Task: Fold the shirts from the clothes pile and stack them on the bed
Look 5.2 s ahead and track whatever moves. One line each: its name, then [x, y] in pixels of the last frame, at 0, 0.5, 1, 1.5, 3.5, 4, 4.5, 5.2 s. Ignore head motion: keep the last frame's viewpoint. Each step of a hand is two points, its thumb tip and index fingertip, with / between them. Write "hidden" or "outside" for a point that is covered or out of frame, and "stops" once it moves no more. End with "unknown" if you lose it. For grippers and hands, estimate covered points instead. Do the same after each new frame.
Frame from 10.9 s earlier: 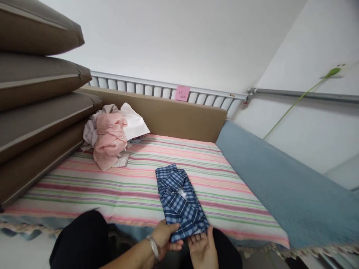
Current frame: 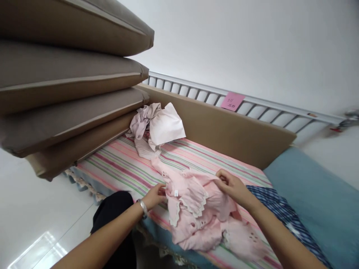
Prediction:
pink embroidered blouse: [199, 209] [209, 216] [200, 212] [226, 214] [299, 220] [241, 202] [237, 118] [199, 183]
left hand: [167, 200]/[168, 187] [176, 195]/[174, 185] [166, 195]/[165, 186] [178, 200]/[182, 185] unknown
right hand: [215, 179]/[219, 182] [241, 192]/[240, 185] [215, 205]/[216, 208] [272, 184]/[267, 183] unknown

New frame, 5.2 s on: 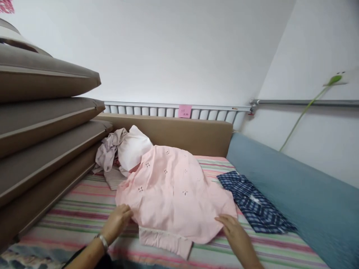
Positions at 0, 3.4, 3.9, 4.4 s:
pink embroidered blouse: [173, 194] [183, 215] [179, 221] [181, 221]
left hand: [131, 215]/[132, 220] [120, 226]/[114, 225] [115, 225]/[109, 233] [101, 217]/[103, 214]

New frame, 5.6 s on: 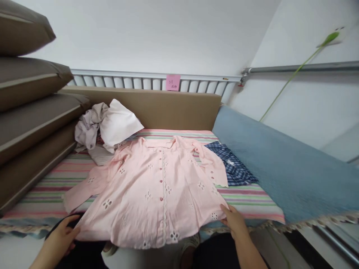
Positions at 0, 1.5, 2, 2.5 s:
pink embroidered blouse: [158, 188] [170, 160] [171, 165] [170, 156]
left hand: [80, 225]/[79, 218] [163, 129]/[163, 126] [171, 147]/[169, 143] [182, 150]/[186, 154]

